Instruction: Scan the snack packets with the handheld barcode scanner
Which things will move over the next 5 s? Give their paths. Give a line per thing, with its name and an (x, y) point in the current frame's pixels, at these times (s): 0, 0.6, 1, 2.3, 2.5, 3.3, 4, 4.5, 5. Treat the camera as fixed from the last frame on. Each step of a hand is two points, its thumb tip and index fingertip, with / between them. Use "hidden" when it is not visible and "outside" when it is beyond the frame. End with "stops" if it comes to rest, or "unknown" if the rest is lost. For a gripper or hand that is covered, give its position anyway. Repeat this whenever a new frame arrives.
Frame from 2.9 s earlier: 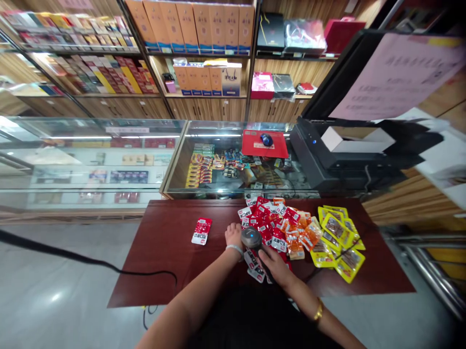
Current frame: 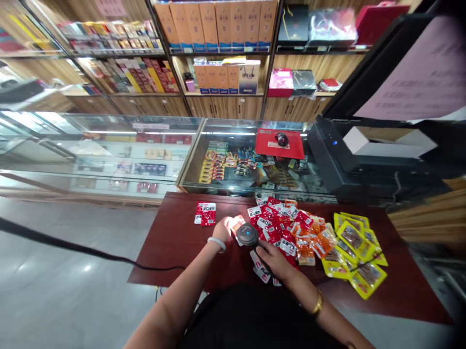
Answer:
handheld barcode scanner: (248, 236) (251, 240) (276, 235) (241, 247) (247, 245) (268, 240) (249, 244) (233, 249) (274, 240)
red and white snack packet: (237, 226) (204, 233) (206, 235) (206, 235) (206, 235) (206, 235) (206, 235) hidden hidden
red and white snack packet: hidden hidden (258, 240) (206, 240) (197, 237) (192, 239) stops
red and white snack packet: hidden hidden hidden hidden hidden (257, 257) (236, 247) (204, 244) (197, 249)
left hand: (232, 221)/(234, 222) (201, 219)/(200, 215) (257, 246)/(252, 239) (201, 243)/(202, 249) (196, 242)/(191, 245) (255, 258)/(249, 247) (230, 252)/(227, 253) (199, 249)/(197, 247) (245, 252)/(245, 249)
right hand: (256, 247)/(250, 244) (259, 252)/(254, 250) (285, 249)/(282, 255) (251, 259)/(246, 255) (256, 257)/(250, 254) (276, 252)/(274, 259) (257, 257)/(254, 260) (242, 262)/(240, 259) (282, 253)/(278, 259)

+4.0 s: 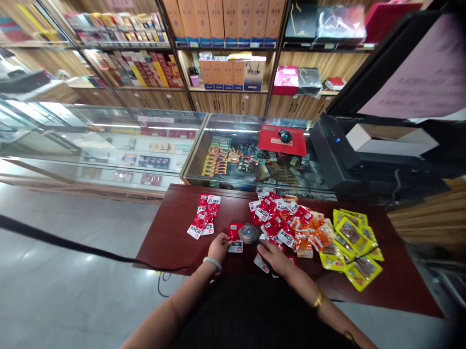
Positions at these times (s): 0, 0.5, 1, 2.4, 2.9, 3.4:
handheld barcode scanner: (249, 234) (234, 238) (273, 231) (234, 240) (254, 230) (278, 227)
red and white snack packet: (236, 238) (205, 234) (199, 238) hidden hidden hidden
red and white snack packet: hidden hidden (266, 244) (199, 242) stops
left hand: (231, 242)/(227, 243) (201, 238)/(199, 236) (245, 243)/(245, 240) (200, 251)/(194, 248) (236, 229)/(234, 222) (264, 215)/(258, 207)
right hand: (257, 245)/(253, 249) (243, 250)/(240, 248) (280, 242)/(277, 249) (243, 251)/(240, 250) (262, 241)/(257, 243) (286, 238)/(279, 243)

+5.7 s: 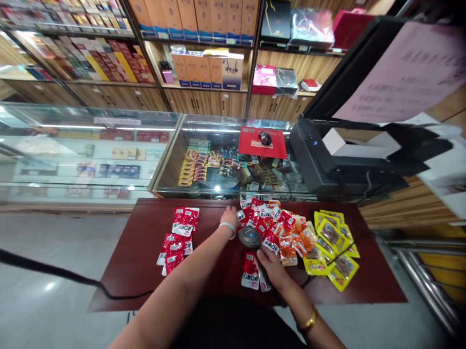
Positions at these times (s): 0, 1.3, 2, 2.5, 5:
handheld barcode scanner: (250, 238) (230, 249) (266, 243) (227, 252) (229, 255)
red and white snack packet: (242, 214) (175, 236) (178, 236) hidden hidden
red and white snack packet: hidden (253, 244) (248, 242) (217, 253) hidden
left hand: (242, 225)/(236, 212) (202, 235)/(199, 226) (238, 235)/(239, 236) (210, 238)/(210, 243) (193, 256)/(187, 243)
right hand: (258, 250)/(252, 253) (241, 262)/(237, 261) (274, 257)/(272, 267) (235, 265)/(230, 261) (239, 268)/(235, 266)

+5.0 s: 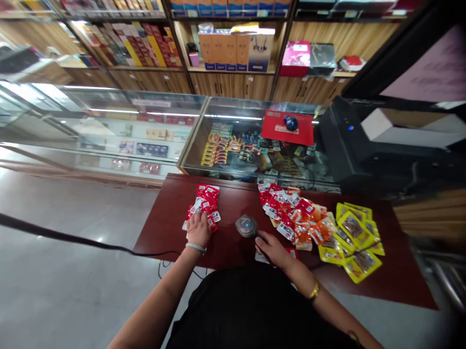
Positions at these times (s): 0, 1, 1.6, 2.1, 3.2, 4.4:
handheld barcode scanner: (247, 227) (260, 241) (237, 242) (261, 236) hidden (295, 235)
red and white snack packet: (261, 254) (246, 235) (216, 233) hidden hidden hidden
red and white snack packet: hidden (292, 256) (292, 256) hidden (244, 232) hidden
red and white snack packet: hidden hidden hidden hidden (287, 228) (278, 220)
left hand: (213, 225)/(209, 213) (241, 234)/(240, 222) (209, 234)/(209, 224) (207, 222)/(202, 211) (247, 241)/(240, 236) (279, 227)/(277, 226)
right hand: (255, 238)/(251, 238) (270, 254)/(263, 249) (246, 254)/(242, 249) (270, 250)/(265, 246) unknown

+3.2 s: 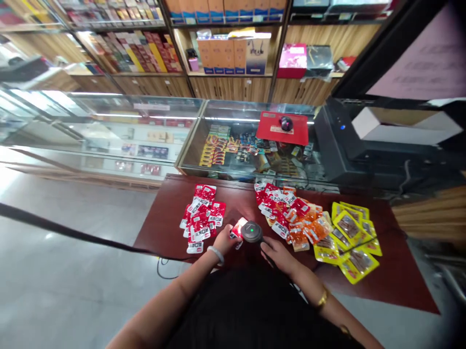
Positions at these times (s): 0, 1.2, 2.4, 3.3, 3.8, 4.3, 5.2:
handheld barcode scanner: hidden (286, 233) (235, 224) (278, 226) (280, 226) (246, 215) (250, 222)
red and white snack packet: (280, 227) (272, 218) (203, 219) hidden hidden hidden hidden
red and white snack packet: hidden hidden hidden (265, 206) (264, 213) (236, 216) hidden
left hand: (241, 239)/(234, 234) (273, 225)/(271, 224) (207, 224)/(203, 220) (265, 209)/(262, 204) (264, 215)/(261, 208) (234, 222)/(230, 217) (232, 212)/(231, 205)

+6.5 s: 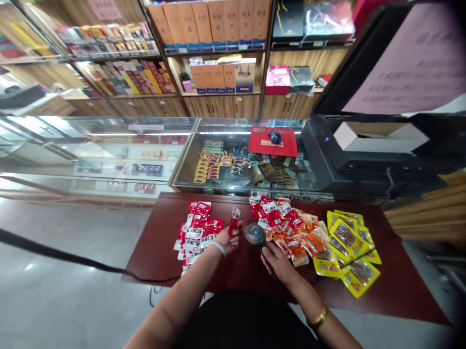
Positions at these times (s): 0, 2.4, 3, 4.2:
handheld barcode scanner: (255, 235) (255, 240) (290, 241) (233, 236)
red and white snack packet: (256, 203) (256, 203) (261, 198) (202, 212)
right hand: (261, 247)/(259, 250) (265, 252)/(261, 256) (300, 254)/(296, 264) (242, 247)/(241, 250)

